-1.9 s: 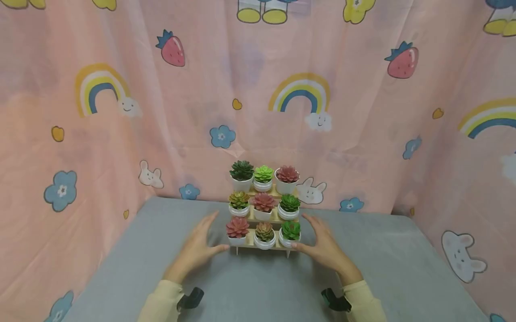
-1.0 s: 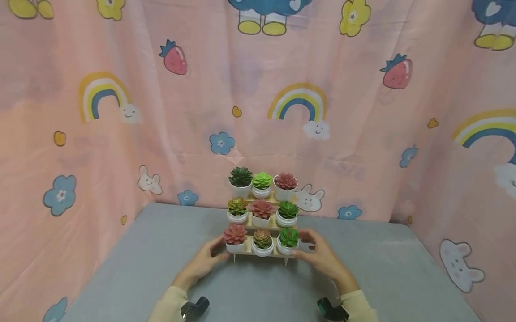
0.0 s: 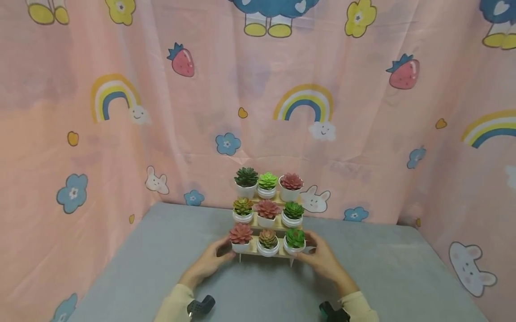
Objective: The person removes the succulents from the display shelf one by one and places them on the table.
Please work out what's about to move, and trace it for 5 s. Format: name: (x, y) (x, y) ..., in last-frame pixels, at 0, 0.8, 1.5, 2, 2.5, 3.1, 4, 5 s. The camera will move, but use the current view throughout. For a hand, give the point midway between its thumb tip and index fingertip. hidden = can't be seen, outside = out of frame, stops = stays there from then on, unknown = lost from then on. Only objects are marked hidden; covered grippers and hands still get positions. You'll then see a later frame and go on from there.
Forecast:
green succulent in round white pot: (295, 241) (313, 235) (324, 233) (322, 237) (324, 240) (323, 243) stops
right hand: (302, 241) (320, 233) (330, 233) (328, 238) (331, 242) (330, 245) (332, 239) (322, 232)

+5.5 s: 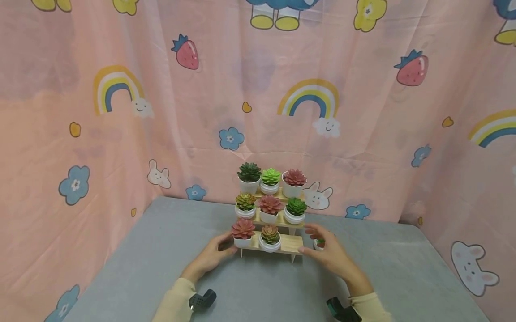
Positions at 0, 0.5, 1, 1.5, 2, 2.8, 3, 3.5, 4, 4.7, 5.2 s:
orange-brown succulent in round white pot: (270, 238) (270, 238) (270, 238) (271, 239) (274, 243) (299, 242) (309, 240) (318, 240) (337, 234) (349, 235) (351, 238)
right hand: (307, 234) (287, 237) (280, 236) (278, 237) (281, 242) (305, 240) (316, 238) (325, 238) (343, 232) (356, 233) (358, 237)

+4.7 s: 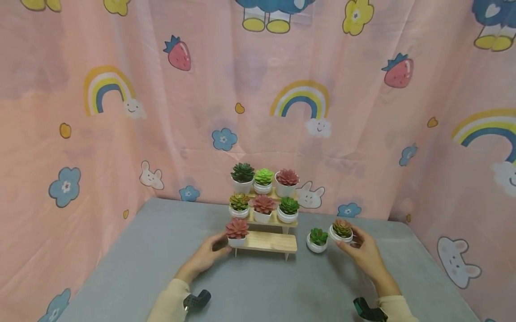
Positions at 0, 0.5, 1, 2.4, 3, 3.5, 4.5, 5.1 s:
orange-brown succulent in round white pot: (341, 233) (343, 236) (343, 239) (343, 244) stops
right hand: (347, 231) (349, 234) (348, 237) (351, 242) (351, 227) (328, 231) (266, 233) (249, 232)

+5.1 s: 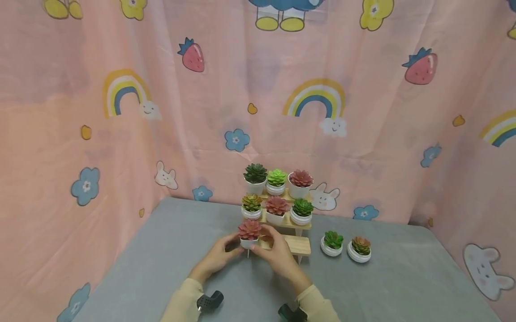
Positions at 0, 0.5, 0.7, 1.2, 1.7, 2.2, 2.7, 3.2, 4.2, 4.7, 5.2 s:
red succulent in angular white pot: (249, 233) (250, 234) (250, 234) (250, 236) (259, 241) (274, 242) (299, 239) (323, 233) (373, 231) (394, 241) (389, 251)
right hand: (262, 233) (259, 232) (259, 232) (259, 235) (269, 241) (284, 243) (308, 237) (331, 233) (380, 231) (400, 241) (400, 251)

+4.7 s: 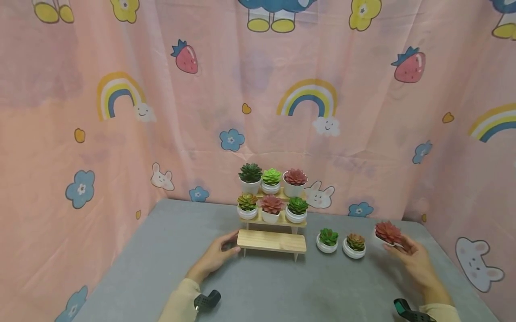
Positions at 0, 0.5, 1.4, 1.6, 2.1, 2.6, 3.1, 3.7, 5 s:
red succulent in angular white pot: (387, 236) (383, 246) (378, 248) (379, 247) (383, 250) stops
right hand: (393, 236) (394, 246) (384, 246) (385, 246) (389, 247) (397, 229) (378, 222) (348, 228) (315, 240)

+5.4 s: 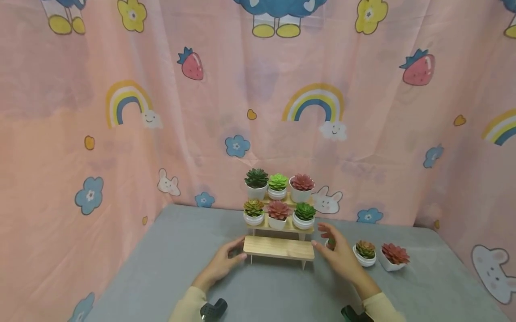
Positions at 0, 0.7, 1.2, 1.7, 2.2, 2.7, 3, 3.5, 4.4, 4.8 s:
green succulent in round white pot: (304, 216) (303, 215) (304, 215) (314, 220) (331, 238) (340, 252) (344, 255) (343, 263) (343, 271) (343, 272)
right hand: (321, 229) (313, 216) (310, 215) (320, 219) (336, 235) (345, 250) (348, 253) (349, 260) (347, 267) (347, 269)

